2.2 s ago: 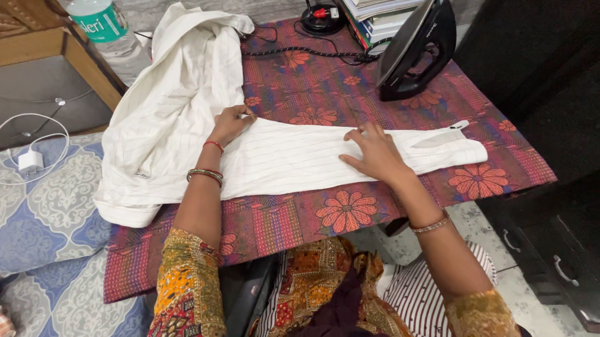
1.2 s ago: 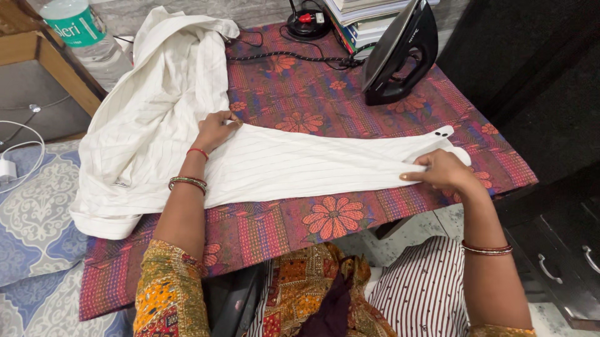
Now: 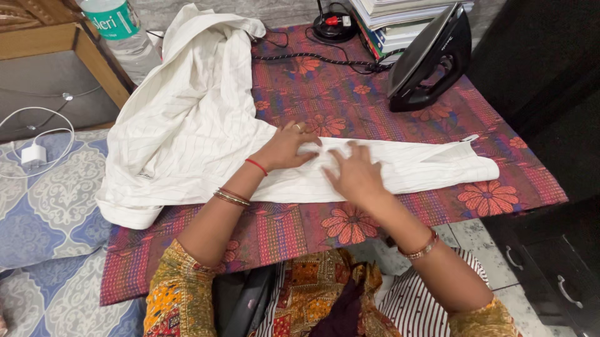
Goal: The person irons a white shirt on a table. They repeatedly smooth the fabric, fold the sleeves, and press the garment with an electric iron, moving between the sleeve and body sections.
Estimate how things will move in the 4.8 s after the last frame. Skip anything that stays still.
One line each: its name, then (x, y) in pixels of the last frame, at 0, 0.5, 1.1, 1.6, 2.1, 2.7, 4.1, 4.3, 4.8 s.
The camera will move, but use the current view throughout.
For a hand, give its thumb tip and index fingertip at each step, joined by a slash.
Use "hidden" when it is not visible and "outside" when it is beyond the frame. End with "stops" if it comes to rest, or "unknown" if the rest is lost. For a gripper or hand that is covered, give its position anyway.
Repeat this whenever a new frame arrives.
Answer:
white striped shirt: (220, 137) (221, 138) (230, 141) (227, 144) (229, 146) (232, 152) (229, 151) stops
left hand: (312, 156)/(316, 144) (309, 185)/(316, 165) (196, 212)/(195, 204) (248, 211)/(248, 210) (266, 211)/(261, 207) (291, 213)/(289, 210) (329, 204)/(329, 202) (329, 205)/(328, 202) (348, 204)/(344, 198)
right hand: (320, 178)/(327, 157) (371, 158)/(379, 141) (341, 181)/(338, 156) (344, 182)/(344, 158) (329, 196)/(331, 186) (330, 202)/(333, 195) (374, 203)/(373, 194) (367, 205)/(368, 195) (370, 206)/(370, 201)

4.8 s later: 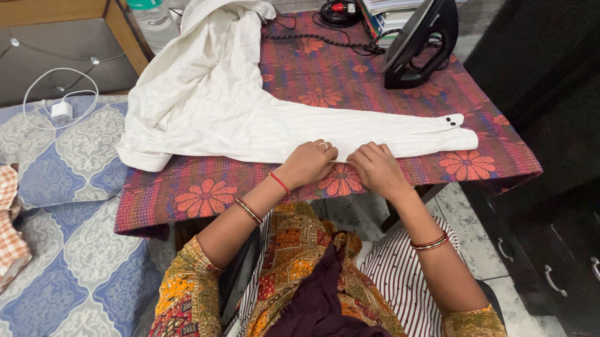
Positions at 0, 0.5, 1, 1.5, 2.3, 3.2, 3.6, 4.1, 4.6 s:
black electric iron: (421, 42) (421, 42) (421, 42) (421, 42) (421, 42) (390, 124) (297, 133) (401, 125) (350, 118)
left hand: (333, 163)/(331, 158) (342, 161)/(341, 157) (353, 164)/(352, 161) (354, 165)/(352, 161) (345, 136)/(333, 111) (222, 157)/(226, 152) (226, 126)/(231, 126) (272, 102)/(271, 99) (266, 101)/(264, 101)
right hand: (352, 164)/(352, 159) (381, 162)/(374, 157) (373, 162)/(373, 155) (378, 162)/(381, 160) (391, 133)/(412, 119) (365, 125)/(387, 98) (263, 120)/(279, 101) (376, 113)/(393, 99) (323, 108)/(340, 96)

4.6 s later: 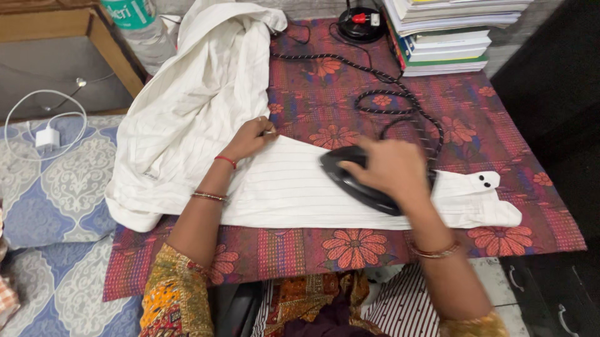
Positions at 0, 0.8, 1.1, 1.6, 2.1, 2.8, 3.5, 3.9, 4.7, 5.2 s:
black electric iron: (375, 180) (429, 177) (372, 170) (315, 165) (307, 197) (284, 204) (284, 182) (329, 229) (288, 217) (436, 193)
left hand: (274, 136)/(271, 135) (270, 136)/(267, 133) (267, 130)/(268, 126) (262, 125)/(259, 123) (245, 147)/(245, 143) (216, 228)/(213, 225) (212, 231)/(211, 224) (271, 201)/(275, 176) (236, 182)/(247, 158) (290, 209)/(276, 167)
right hand: (343, 166)/(364, 149) (402, 167)/(423, 140) (343, 161)/(363, 142) (280, 146)/(303, 130) (270, 194)/(292, 171) (260, 219)/(272, 185) (258, 203)/(273, 167) (282, 233)/(311, 207) (238, 221)/(263, 194) (392, 174)/(430, 162)

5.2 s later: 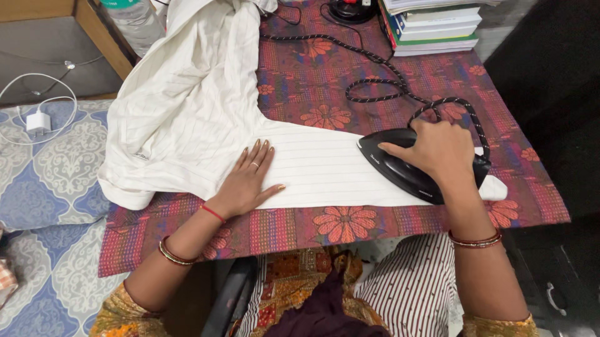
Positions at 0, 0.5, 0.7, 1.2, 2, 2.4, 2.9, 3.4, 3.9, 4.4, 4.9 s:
white striped shirt: (225, 131) (225, 131) (225, 131) (225, 131) (225, 131) (231, 131) (240, 134) (239, 134) (248, 133) (252, 133) (255, 132)
black electric iron: (422, 166) (320, 142) (313, 149) (285, 148) (295, 179) (286, 179) (288, 197) (328, 199) (383, 200) (408, 199) (420, 200)
left hand: (282, 187)/(268, 147) (273, 203)/(255, 153) (250, 173)/(234, 152) (208, 143)/(207, 145) (320, 189)/(305, 154) (306, 181)/(272, 159) (310, 196)/(272, 180) (357, 202)/(315, 182) (421, 203)/(377, 181) (455, 201)/(409, 185) (466, 204)/(421, 183)
right hand: (380, 150)/(417, 137) (278, 129)/(309, 119) (267, 137)/(301, 128) (253, 171)/(275, 139) (400, 163)/(408, 146) (501, 180)/(512, 175) (511, 176)/(497, 188) (495, 177)/(503, 189) (501, 178)/(508, 188) stops

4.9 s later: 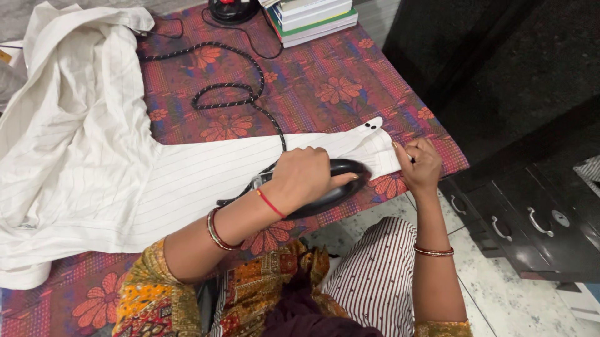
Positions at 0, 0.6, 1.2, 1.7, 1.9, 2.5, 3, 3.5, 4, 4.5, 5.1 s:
white striped shirt: (118, 168) (118, 172) (107, 175) (115, 171) (115, 170) (119, 170) (112, 173) (103, 173) stops
black electric iron: (317, 187) (243, 187) (245, 175) (304, 147) (293, 150) (274, 161) (171, 197) (243, 189) (210, 181) (177, 167) (372, 31)
left hand: (355, 179)/(316, 170) (270, 161)/(230, 166) (283, 147)/(244, 146) (346, 132)/(309, 126) (331, 138)/(294, 133) (305, 148)/(263, 146) (191, 190)/(156, 181) (295, 142)/(300, 115) (107, 170)/(121, 154) (144, 150)/(164, 136) (231, 188)/(203, 146)
right hand: (396, 145)/(405, 153) (395, 114)/(401, 128) (370, 120)/(381, 116) (379, 119)/(385, 121) (380, 119)/(384, 120) (380, 117)/(385, 119) (380, 114)/(387, 115) (327, 136)/(308, 130) (244, 174)/(238, 166) (181, 165)/(170, 158) (404, 8)/outside

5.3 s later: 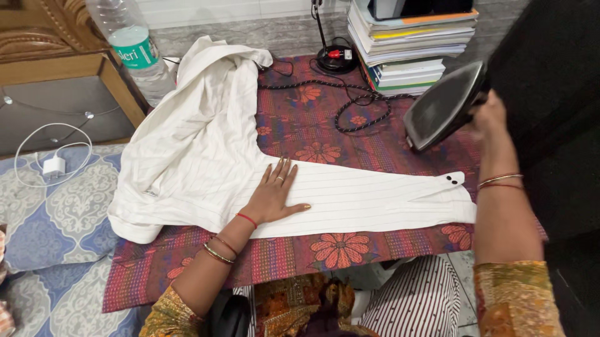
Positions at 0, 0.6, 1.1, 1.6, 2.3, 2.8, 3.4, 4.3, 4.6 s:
white striped shirt: (225, 164) (225, 164) (225, 163) (220, 160) (220, 116) (237, 151) (241, 150) (246, 142) (243, 147)
left hand: (308, 206)/(292, 165) (281, 242)/(279, 200) (261, 162)/(274, 143) (227, 146)/(216, 137) (170, 129)/(167, 118) (253, 176)/(249, 174) (250, 129)/(237, 102) (243, 128)/(241, 122) (250, 133)/(245, 132)
right hand: (484, 90)/(474, 86) (442, 181)/(462, 160) (430, 202)/(441, 178) (437, 236)/(440, 223) (449, 163)/(437, 152) (435, 185)/(445, 174) (442, 182)/(456, 174) (451, 185)/(462, 180) (448, 189)/(462, 181)

